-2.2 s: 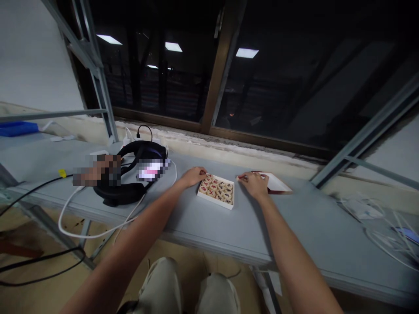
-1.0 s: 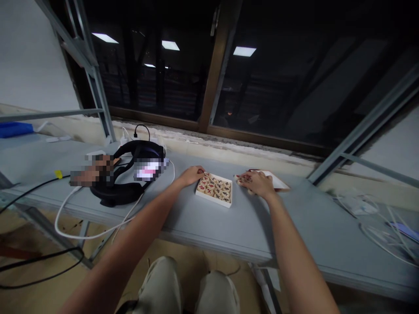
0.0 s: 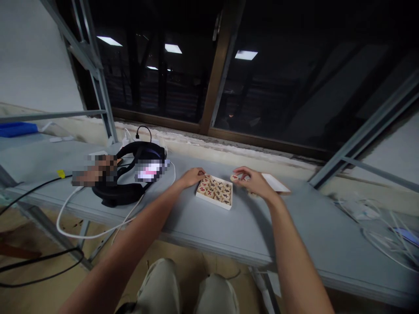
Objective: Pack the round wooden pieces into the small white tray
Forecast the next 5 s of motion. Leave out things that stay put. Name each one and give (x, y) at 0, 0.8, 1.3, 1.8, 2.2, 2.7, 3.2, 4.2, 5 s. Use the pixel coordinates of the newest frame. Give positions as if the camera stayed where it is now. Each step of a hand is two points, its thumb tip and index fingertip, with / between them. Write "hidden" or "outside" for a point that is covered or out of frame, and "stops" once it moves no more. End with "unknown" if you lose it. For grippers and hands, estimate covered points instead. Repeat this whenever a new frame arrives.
round wooden chess piece: hidden (216, 190) (241, 191) (246, 193) hidden hidden hidden hidden hidden
round wooden chess piece: hidden hidden hidden hidden hidden (208, 177) (231, 175) (234, 179) hidden
round wooden chess piece: hidden hidden hidden hidden hidden hidden hidden (204, 181) (232, 181)
right hand: (233, 181)/(233, 176) (221, 193)/(218, 189) (238, 193)/(239, 192) (246, 195)/(246, 190) (231, 178)/(227, 172) (211, 180)/(206, 176) (229, 175)/(230, 174) (205, 181)/(202, 178) (234, 181)/(234, 184)

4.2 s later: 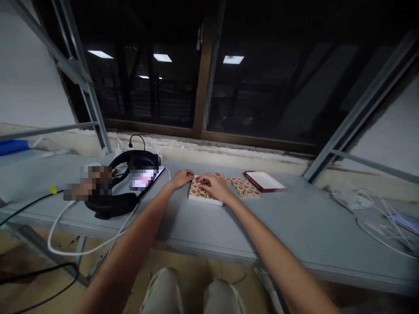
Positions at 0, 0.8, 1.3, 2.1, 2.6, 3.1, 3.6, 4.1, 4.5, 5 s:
round wooden chess piece: (198, 184) (227, 182) (228, 181) (229, 181) (229, 181) hidden hidden hidden hidden hidden
round wooden chess piece: hidden hidden hidden (197, 186) (197, 187) (227, 182) hidden hidden hidden hidden
round wooden chess piece: hidden (193, 191) (193, 191) (193, 191) (193, 191) (193, 191) (193, 191) (204, 187) (214, 185) (231, 188)
right hand: (200, 184)/(197, 182) (229, 182)/(229, 185) (229, 183)/(226, 181) (198, 189)/(194, 185) (199, 190)/(194, 187) (224, 181)/(222, 179) (212, 187)/(206, 180) (205, 189)/(201, 187) (216, 187)/(211, 184) (234, 192)/(229, 191)

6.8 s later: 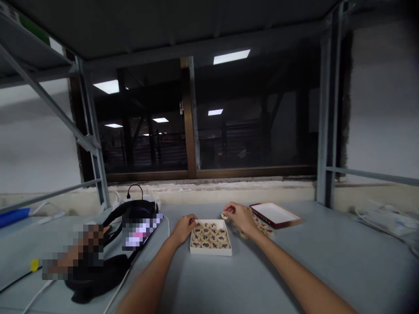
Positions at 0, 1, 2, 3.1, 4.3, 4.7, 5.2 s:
round wooden chess piece: (221, 226) (221, 226) (221, 226) (219, 225) (217, 223) (217, 225) (235, 227)
right hand: (225, 211)/(225, 213) (228, 222)/(225, 214) (219, 228)/(221, 230) (219, 224)/(219, 225) (216, 224)/(210, 222) (216, 226)/(211, 226) (237, 228)/(234, 224)

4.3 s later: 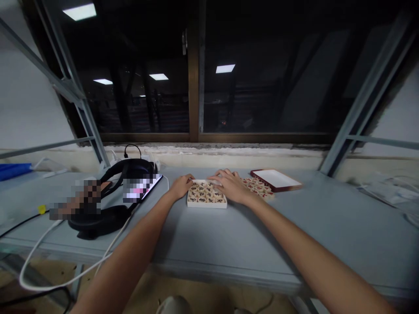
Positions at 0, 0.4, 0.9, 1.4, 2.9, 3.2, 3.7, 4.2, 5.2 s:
round wooden chess piece: (215, 184) (215, 185) (233, 187) hidden hidden hidden hidden hidden hidden
round wooden chess piece: hidden hidden hidden hidden hidden hidden hidden (208, 192) (225, 175)
right hand: (215, 185)/(209, 183) (215, 187)/(209, 186) (235, 189)/(232, 185) (229, 192)/(223, 185) (223, 186)/(220, 175) (224, 186)/(221, 178) (239, 164)/(232, 163) (209, 192)/(204, 190) (225, 177)/(227, 175)

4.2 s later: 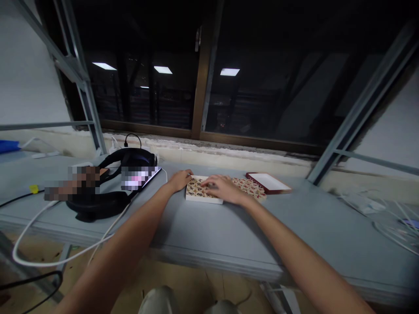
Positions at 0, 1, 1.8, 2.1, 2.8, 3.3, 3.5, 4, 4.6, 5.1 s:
round wooden chess piece: (205, 188) (222, 174) (215, 175) (218, 180) hidden hidden hidden hidden hidden hidden
round wooden chess piece: hidden hidden hidden hidden hidden hidden hidden (207, 188) (228, 187) (230, 184)
left hand: (190, 176)/(193, 176) (190, 177)/(193, 177) (184, 174)/(188, 175) (182, 173)/(185, 175) (182, 172)/(186, 174) (182, 172)/(186, 174) (184, 172)/(187, 175) (189, 175)/(193, 177) stops
right hand: (206, 188)/(202, 185) (222, 175)/(224, 174) (215, 177)/(211, 177) (217, 181)/(218, 179) (216, 180)/(213, 175) (223, 182)/(219, 176) (222, 177)/(220, 170) (211, 193)/(203, 188) (230, 190)/(230, 186) (226, 186)/(226, 186)

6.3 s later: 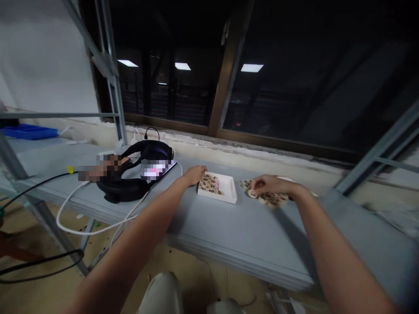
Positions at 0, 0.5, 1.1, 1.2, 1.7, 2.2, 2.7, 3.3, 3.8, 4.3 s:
round wooden chess piece: (221, 194) (221, 194) (221, 191) (224, 192) (258, 198) (257, 196) hidden hidden hidden hidden
right hand: (253, 194)/(256, 194) (235, 185)/(234, 183) (225, 195)/(222, 194) (225, 196)/(221, 194) (257, 200)/(260, 199) (252, 194)/(259, 195) (246, 184)/(242, 177) (255, 186)/(247, 181) (222, 182)/(218, 176) (220, 180)/(214, 178)

